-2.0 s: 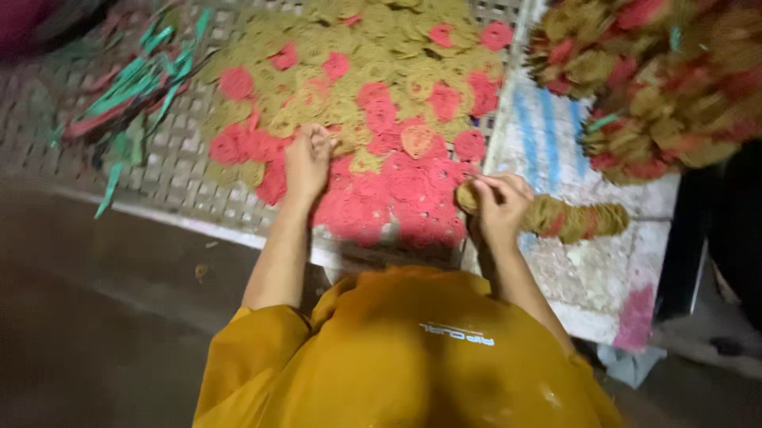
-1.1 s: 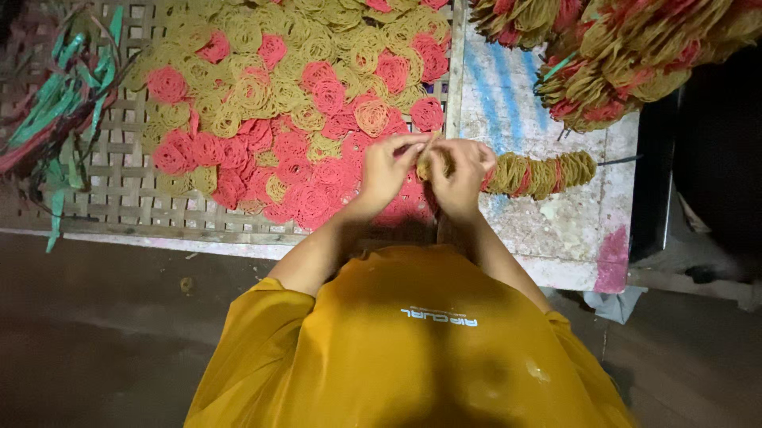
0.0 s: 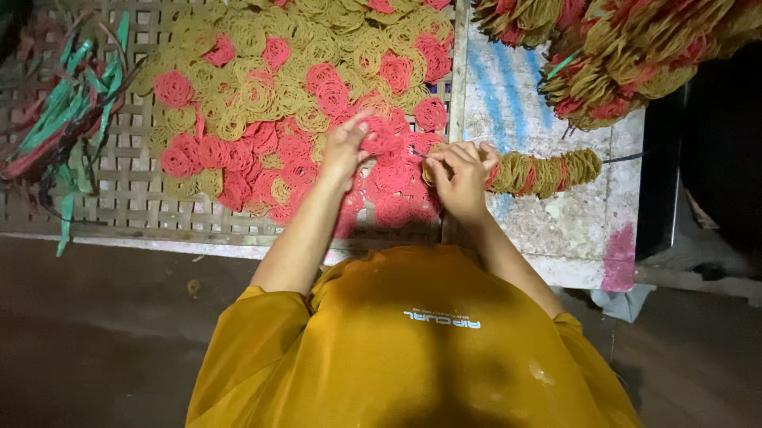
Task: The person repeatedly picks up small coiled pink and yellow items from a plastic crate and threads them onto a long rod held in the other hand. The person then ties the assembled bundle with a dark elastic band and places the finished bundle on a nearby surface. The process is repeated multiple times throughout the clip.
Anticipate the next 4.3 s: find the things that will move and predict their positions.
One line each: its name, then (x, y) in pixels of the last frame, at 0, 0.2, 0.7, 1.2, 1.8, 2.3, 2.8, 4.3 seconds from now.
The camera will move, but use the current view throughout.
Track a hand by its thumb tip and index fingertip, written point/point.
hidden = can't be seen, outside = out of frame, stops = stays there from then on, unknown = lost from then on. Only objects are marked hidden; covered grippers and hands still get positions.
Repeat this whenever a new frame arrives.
pink coil: (381, 134) (411, 140) (428, 152) (432, 161) (434, 167) hidden hidden hidden
pink coil: hidden hidden hidden hidden (397, 138) (415, 140) (419, 139) (422, 141)
left hand: (368, 122)/(377, 109) (391, 125)/(403, 110) (418, 148)/(433, 130) (430, 143)/(444, 120) (394, 146)/(401, 135) (409, 144)/(409, 125) (413, 153)/(415, 128) (417, 155)/(417, 139)
right hand: (429, 159)/(430, 160) (425, 156)/(428, 158) (430, 152)/(434, 154) (440, 152)/(442, 143) (435, 154)/(438, 152) stops

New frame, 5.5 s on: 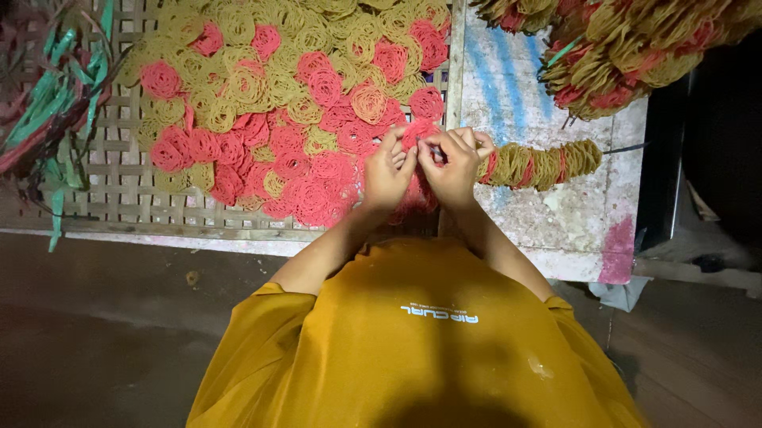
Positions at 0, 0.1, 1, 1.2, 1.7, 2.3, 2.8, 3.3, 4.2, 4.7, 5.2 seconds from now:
bundle of yellow and pink coils on a dark strip: (517, 165) (516, 166) (515, 165) (517, 166) (517, 166) (500, 164) (496, 164) (498, 164) (412, 134) (366, 137) (356, 137)
pink coil: (417, 133) (418, 133) (423, 140) (428, 145) (426, 137) (405, 156) (402, 162) (404, 155) (327, 108) (295, 88) (284, 130)
left hand: (416, 150)/(410, 128) (417, 149)/(412, 126) (414, 140)/(417, 133) (421, 135)/(423, 123) (421, 150)/(427, 139) (397, 123)/(403, 120) (389, 153)/(390, 144) (400, 154)/(399, 152) (288, 72)/(288, 72) (186, 35)/(191, 36) (263, 87)/(265, 85)
right hand: (420, 143)/(427, 145) (421, 142)/(428, 143) (424, 149)/(430, 147) (440, 143)/(442, 132) (433, 143)/(436, 142) (650, 137)/(657, 131) (627, 124)/(610, 129) (622, 127)/(613, 130) (530, 117)/(526, 116) (480, 113)/(474, 115) (447, 99)/(448, 95)

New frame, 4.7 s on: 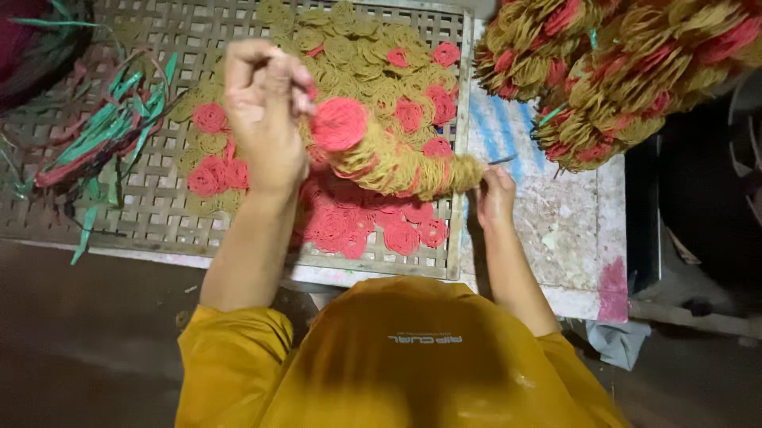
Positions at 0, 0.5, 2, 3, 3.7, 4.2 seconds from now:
bundle of yellow and pink coils on a dark strip: (393, 166) (379, 171) (366, 172) (363, 169) (373, 170) (379, 183)
pink coil: (338, 124) (317, 162) hidden hidden hidden hidden
left hand: (275, 71)/(277, 73) (304, 125)/(305, 124) (390, 148)/(399, 150) (384, 142)/(392, 140) (355, 144)/(353, 131) (352, 148)/(359, 149)
right hand: (485, 158)/(480, 160) (459, 144)/(460, 141) (398, 154)/(398, 142) (384, 160)/(381, 144) (409, 177)/(408, 179) (422, 175)/(420, 177)

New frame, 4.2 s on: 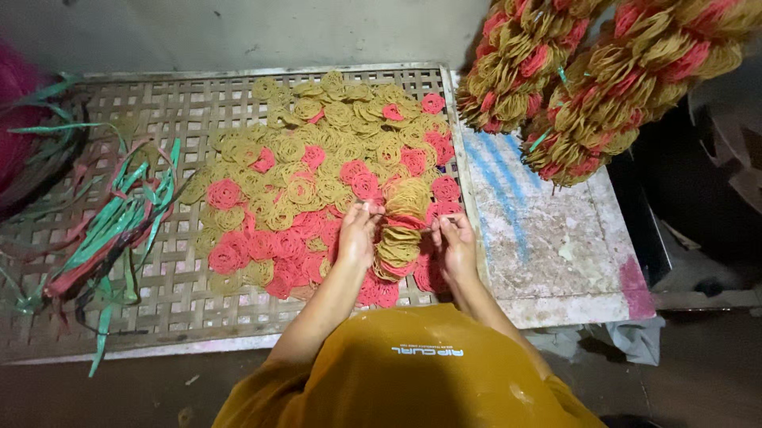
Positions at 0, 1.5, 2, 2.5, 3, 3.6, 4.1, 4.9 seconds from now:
bundle of yellow and pink coils on a dark strip: (402, 228) (402, 227) (390, 236) (392, 234) (385, 239) (390, 233) (389, 220) (396, 232)
left hand: (370, 199)/(377, 200) (407, 192)/(414, 188) (405, 198)/(409, 194) (408, 203)/(416, 192) (395, 207)/(402, 203) (386, 194)/(382, 188) (367, 187)/(394, 196) (346, 192)/(385, 195)
right hand: (443, 213)/(442, 216) (427, 214)/(427, 202) (415, 206)/(419, 193) (421, 198)/(424, 197) (408, 210)/(416, 199) (418, 210)/(421, 205) (416, 218)/(417, 215) (418, 236)/(439, 184)

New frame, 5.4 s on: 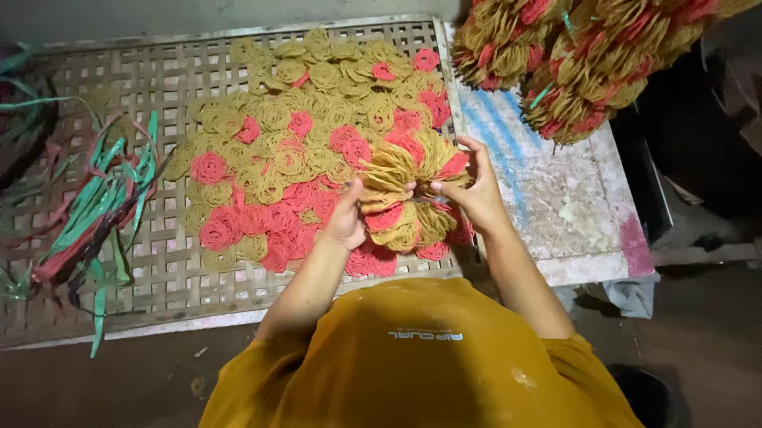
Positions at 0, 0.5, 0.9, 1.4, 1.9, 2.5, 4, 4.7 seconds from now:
bundle of yellow and pink coils on a dark strip: (413, 190) (405, 188) (395, 193) (449, 186) (492, 122) (501, 115) (604, 176) (589, 176)
left hand: (349, 170)/(393, 163) (362, 168)/(404, 167) (330, 165)/(379, 163) (454, 149)/(442, 122) (473, 222)/(481, 206) (492, 231)/(488, 222) (599, 184)/(584, 145) (341, 256)/(326, 244)
right hand: (433, 185)/(459, 139) (416, 225)/(427, 180) (439, 206)/(453, 163) (494, 183)/(453, 168) (478, 105)/(497, 109) (466, 120)/(503, 103) (631, 162)/(678, 132) (472, 220)/(482, 190)

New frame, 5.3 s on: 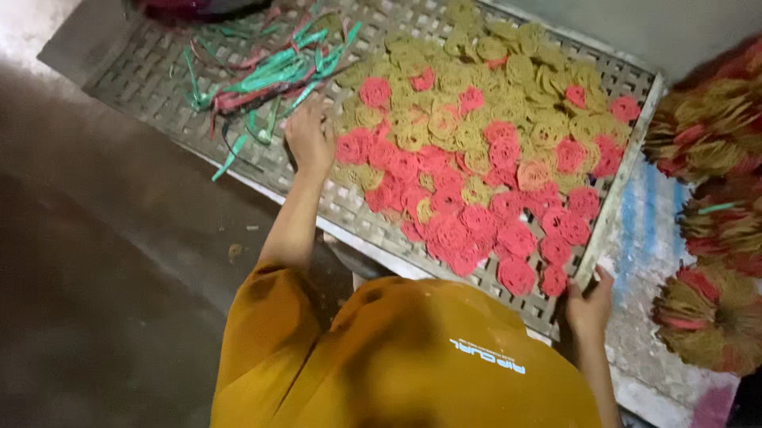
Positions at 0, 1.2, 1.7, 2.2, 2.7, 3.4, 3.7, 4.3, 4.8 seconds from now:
dark plastic strip: (232, 149) (490, 201) (532, 225) (502, 245) (506, 250) (523, 227) (523, 219) (479, 223) (491, 192)
left hand: (332, 116)/(330, 102) (486, 209)/(493, 205) (507, 210)/(525, 184) (529, 242)/(530, 237) (528, 247)/(525, 239) (533, 221)/(539, 212) (531, 211)/(526, 199) (538, 186)/(548, 165) (542, 162)/(554, 166)
right hand: (572, 276)/(602, 263) (555, 170)/(541, 162) (541, 218)/(557, 214) (523, 247)/(525, 247) (519, 251)/(524, 248) (541, 222)/(541, 221) (536, 211)/(539, 209) (545, 185)/(542, 185) (575, 122)/(579, 115)

